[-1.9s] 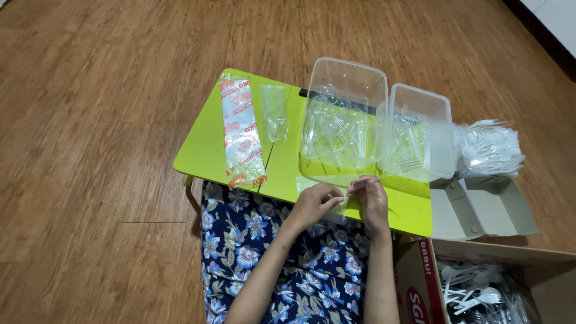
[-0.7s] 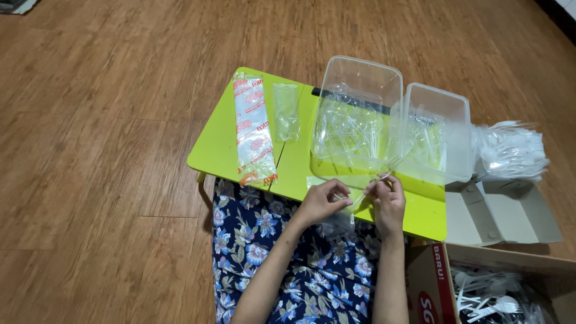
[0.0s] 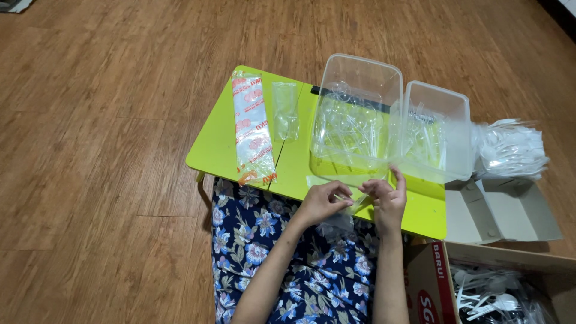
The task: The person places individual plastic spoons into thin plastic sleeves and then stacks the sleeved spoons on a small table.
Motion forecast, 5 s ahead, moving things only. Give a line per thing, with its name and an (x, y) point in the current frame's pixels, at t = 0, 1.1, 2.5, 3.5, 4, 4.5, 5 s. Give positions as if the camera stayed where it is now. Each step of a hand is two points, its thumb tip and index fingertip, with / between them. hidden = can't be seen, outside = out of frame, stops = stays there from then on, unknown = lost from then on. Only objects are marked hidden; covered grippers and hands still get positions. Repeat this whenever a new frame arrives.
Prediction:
clear plastic sleeve: (338, 223) (341, 218) (334, 228) (332, 227) (331, 227) (331, 232) (332, 233)
clear plastic fork: (367, 193) (357, 204) (349, 199) (346, 205) (344, 212) (340, 222) (341, 223)
clear plastic spoon: hidden hidden (358, 140) (373, 191) (370, 194) (369, 191) (377, 191)
right hand: (379, 183)/(394, 167) (379, 181)/(384, 183) (365, 135)/(362, 131) (405, 188)/(393, 188) (357, 198)/(364, 191) (359, 204)/(350, 196) (356, 202)/(354, 187)

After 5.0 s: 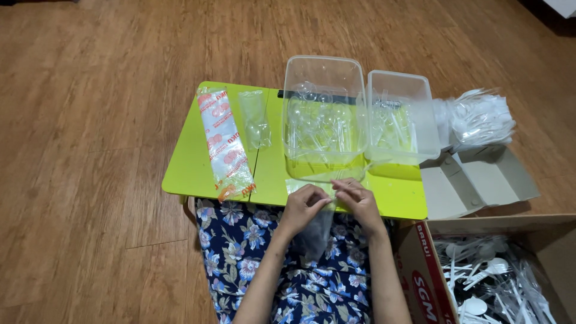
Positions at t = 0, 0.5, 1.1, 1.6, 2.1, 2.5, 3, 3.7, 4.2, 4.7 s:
clear plastic sleeve: (316, 230) (317, 227) (314, 232) (308, 238) (314, 229) (311, 230) (306, 238) (288, 236) (277, 232) (279, 222)
clear plastic fork: (322, 219) (325, 214) (319, 222) hidden hidden hidden hidden hidden hidden (276, 206)
clear plastic spoon: (351, 181) (347, 192) (314, 231) (306, 244) (312, 236) (308, 236) (303, 244) hidden hidden (284, 234)
left hand: (330, 200)/(326, 199) (328, 203)/(326, 196) (328, 204)/(328, 181) (327, 202)/(326, 180) (327, 198)/(323, 181) (326, 198)/(322, 181) (327, 198)/(322, 182) (280, 157)/(277, 151) (268, 227)/(257, 227) (269, 196)/(266, 190)
right hand: (332, 196)/(329, 181) (368, 178)/(377, 165) (339, 189)/(333, 172) (329, 200)/(325, 200) (334, 193)/(339, 168) (340, 192)/(337, 189) (333, 197)/(328, 197) (302, 229)/(306, 209) (287, 245)/(288, 235) (288, 238)/(290, 233)

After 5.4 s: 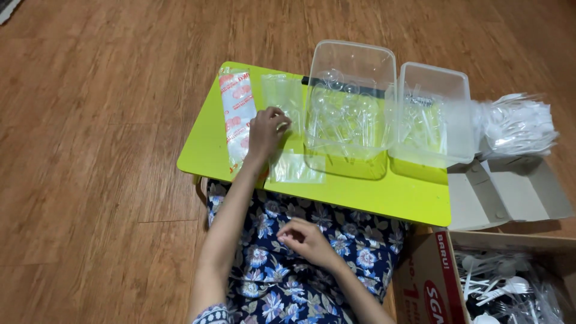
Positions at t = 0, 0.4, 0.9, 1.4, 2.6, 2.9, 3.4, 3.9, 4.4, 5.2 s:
left hand: (291, 128)/(290, 122) (265, 137)/(260, 120) (262, 145)/(248, 125) (269, 158)/(253, 128) (259, 158)/(260, 150) (260, 156)/(258, 153) (253, 166)/(249, 162) (242, 152)/(241, 155) (241, 156)/(241, 159) (250, 148)/(249, 142)
right hand: (281, 238)/(277, 238) (249, 209)/(237, 188) (242, 187)/(241, 185) (242, 182)/(240, 180) (250, 172)/(250, 174) (251, 176)/(245, 175) (252, 162)/(256, 164) (242, 174)/(247, 157) (246, 166)/(247, 152) (254, 163)/(257, 164)

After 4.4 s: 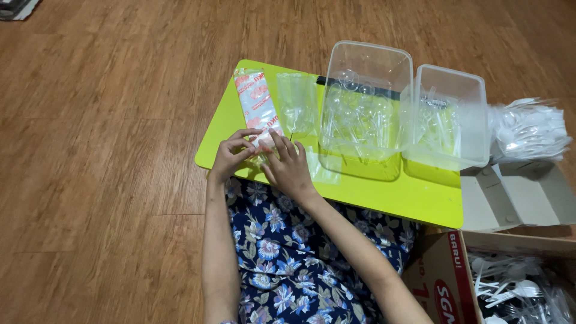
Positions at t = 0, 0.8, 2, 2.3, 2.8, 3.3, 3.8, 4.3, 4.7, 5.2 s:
clear plastic sleeve: hidden hidden hidden hidden hidden hidden hidden hidden (283, 162) (316, 218)
left hand: (257, 151)/(257, 154) (266, 143)/(264, 137) (263, 143)/(266, 133) (263, 142)/(266, 133) (250, 154)/(264, 135) (265, 166)/(267, 157) (264, 166)/(267, 165) (267, 162)/(267, 163) (269, 162)/(269, 161) (330, 203)/(338, 194)
right hand: (261, 161)/(263, 147) (268, 158)/(272, 159) (271, 157)/(274, 157) (273, 155)/(277, 158) (270, 157)/(272, 158) (267, 161)/(270, 147) (270, 160)/(272, 158) (268, 160)/(270, 159) (294, 157)/(291, 156) (308, 160)/(314, 153)

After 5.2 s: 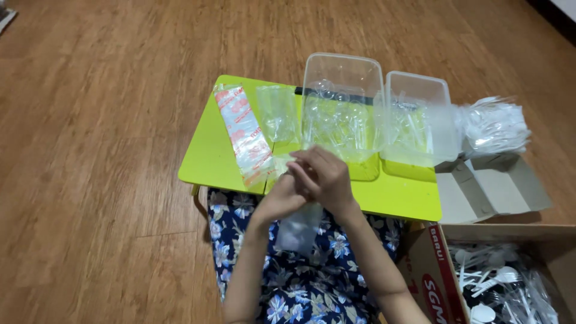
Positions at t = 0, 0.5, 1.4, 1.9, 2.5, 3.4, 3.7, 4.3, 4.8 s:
clear plastic sleeve: (300, 221) (348, 206) (353, 194) (353, 197) (355, 198) (353, 201) (354, 204) stops
clear plastic fork: hidden hidden (423, 119) (432, 117) (440, 145) (405, 169) (402, 172) (377, 178) (373, 187)
left hand: (313, 205)/(319, 195) (376, 184)/(377, 177) (370, 184)/(380, 169) (374, 180)/(375, 179) (369, 179)/(376, 174) (371, 186)/(372, 179) (372, 189)/(372, 183) (370, 188)/(373, 162) (373, 193)/(378, 171)
right hand: (287, 164)/(292, 157) (259, 289)/(255, 285) (420, 128)/(430, 115) (437, 123)/(442, 107) (438, 135)/(444, 140) (419, 166)/(421, 168) (415, 166)/(417, 164) (380, 165)/(380, 169) (385, 167)/(393, 157)

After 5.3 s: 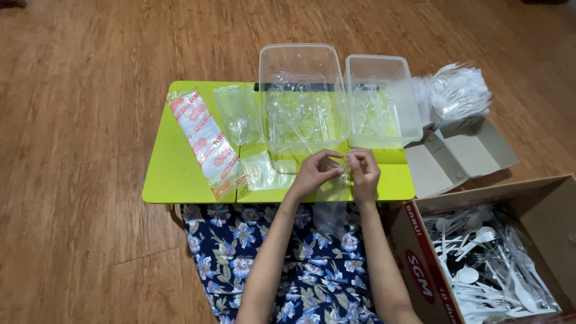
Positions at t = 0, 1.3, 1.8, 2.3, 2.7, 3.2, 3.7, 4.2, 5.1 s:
clear plastic sleeve: (332, 202) (339, 209) (328, 216) (328, 217) (327, 214) (330, 214) (327, 217) (328, 217) (326, 212)
clear plastic fork: (341, 182) (338, 192) (336, 197) (336, 198) (336, 197) (337, 197) (335, 199) (334, 199) hidden
clear plastic spoon: hidden (310, 114) (364, 156) (363, 158) (359, 165) (350, 156) (351, 157) (346, 161) (347, 170)
left hand: (345, 173)/(346, 155) (338, 169)/(343, 155) (346, 174)/(341, 163) (340, 174)/(333, 169) (344, 174)/(332, 163) (344, 177)/(338, 153) (343, 182)/(344, 157) (343, 177)/(342, 152) (341, 184)/(347, 161)
right hand: (351, 155)/(348, 158) (305, 102)/(309, 99) (375, 150)/(373, 146) (386, 154)/(382, 148) (383, 153)/(378, 146) (339, 160)/(353, 149) (342, 160)/(368, 137) (340, 160)/(363, 135) (358, 155)/(352, 150)

